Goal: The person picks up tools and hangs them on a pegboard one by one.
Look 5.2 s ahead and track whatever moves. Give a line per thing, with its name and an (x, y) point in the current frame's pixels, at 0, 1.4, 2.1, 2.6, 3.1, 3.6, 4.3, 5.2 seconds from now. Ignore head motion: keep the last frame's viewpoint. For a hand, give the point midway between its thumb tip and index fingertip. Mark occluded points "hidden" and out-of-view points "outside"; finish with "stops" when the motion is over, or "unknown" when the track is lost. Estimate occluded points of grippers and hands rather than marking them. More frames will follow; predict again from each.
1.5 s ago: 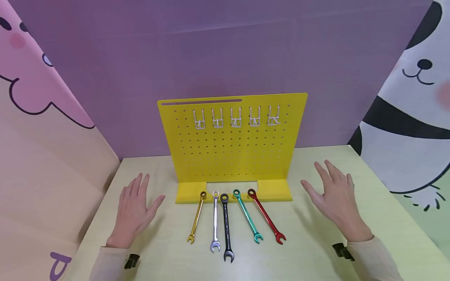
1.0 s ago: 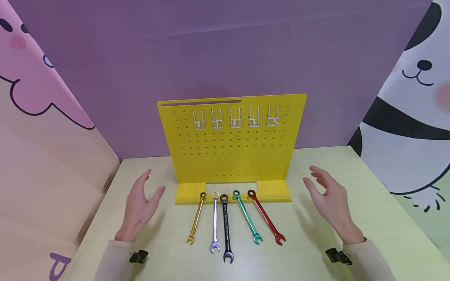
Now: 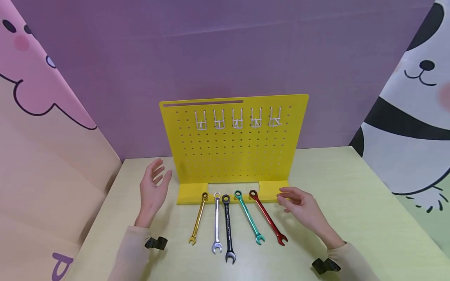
red combination wrench: (268, 217) (268, 217) (269, 217) (269, 218) (270, 215) (268, 210) (265, 198) (261, 187)
left hand: (176, 164) (186, 158) (189, 158) stops
right hand: (285, 193) (272, 207) (272, 209) (272, 209) (273, 206) (271, 200) (270, 191) (267, 180)

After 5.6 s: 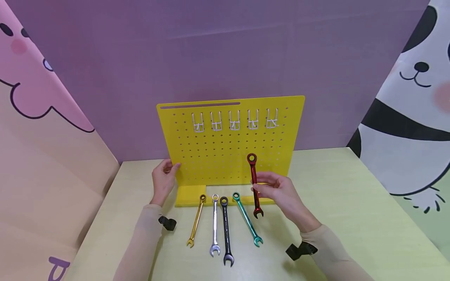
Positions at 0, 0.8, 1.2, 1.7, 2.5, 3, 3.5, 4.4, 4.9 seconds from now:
red combination wrench: (255, 186) (244, 174) (237, 170) (230, 169) (217, 163) (211, 159) (207, 156) (206, 152) (204, 151)
right hand: (262, 179) (251, 168) (244, 165) (237, 163) (224, 159) (218, 154) (214, 151) (214, 148) (212, 146)

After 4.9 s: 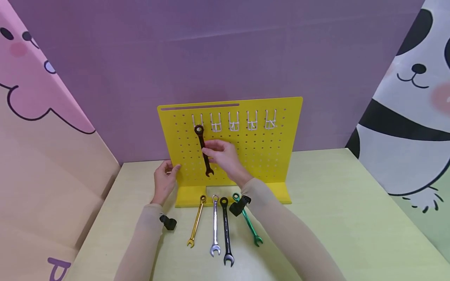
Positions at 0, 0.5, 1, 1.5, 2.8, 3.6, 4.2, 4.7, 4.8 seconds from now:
right hand: (212, 146) (212, 145) (211, 146) (212, 149) (214, 162) (222, 169) (238, 175) (252, 186) (255, 190)

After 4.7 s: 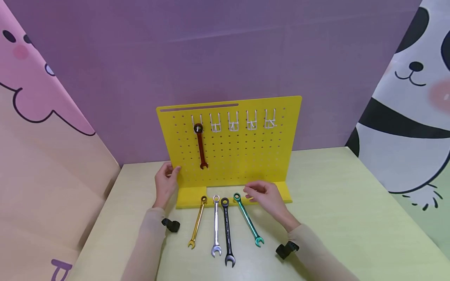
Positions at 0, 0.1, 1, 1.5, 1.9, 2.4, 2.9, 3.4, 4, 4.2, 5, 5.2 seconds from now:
green combination wrench: (248, 219) (248, 219) (248, 219) (248, 219) (248, 220) (247, 220) (247, 219) (247, 215) (248, 201) (249, 197) (247, 190) (246, 188)
right hand: (253, 186) (256, 190) (254, 208) (252, 210) (253, 211) (252, 212) (251, 211) (252, 207) (253, 194) (254, 189) (253, 181) (253, 179)

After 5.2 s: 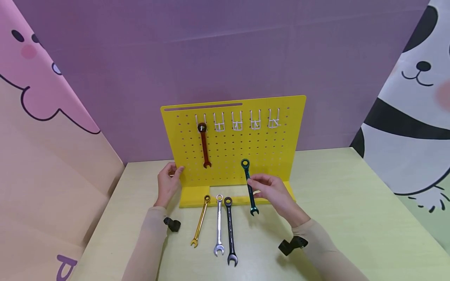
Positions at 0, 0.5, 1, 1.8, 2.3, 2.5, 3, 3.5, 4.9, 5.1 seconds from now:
green combination wrench: (250, 187) (249, 181) (245, 177) (236, 174) (231, 172) (230, 170) (229, 165) (227, 160) (225, 151) (226, 150)
right hand: (256, 179) (255, 173) (252, 169) (243, 166) (238, 164) (237, 163) (236, 157) (234, 152) (232, 144) (233, 143)

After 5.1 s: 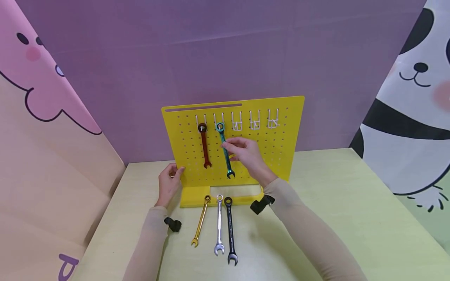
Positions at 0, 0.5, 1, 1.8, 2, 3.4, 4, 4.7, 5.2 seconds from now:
right hand: (232, 143) (231, 142) (232, 142) (232, 146) (232, 148) (242, 168) (247, 186) (227, 205) (216, 210)

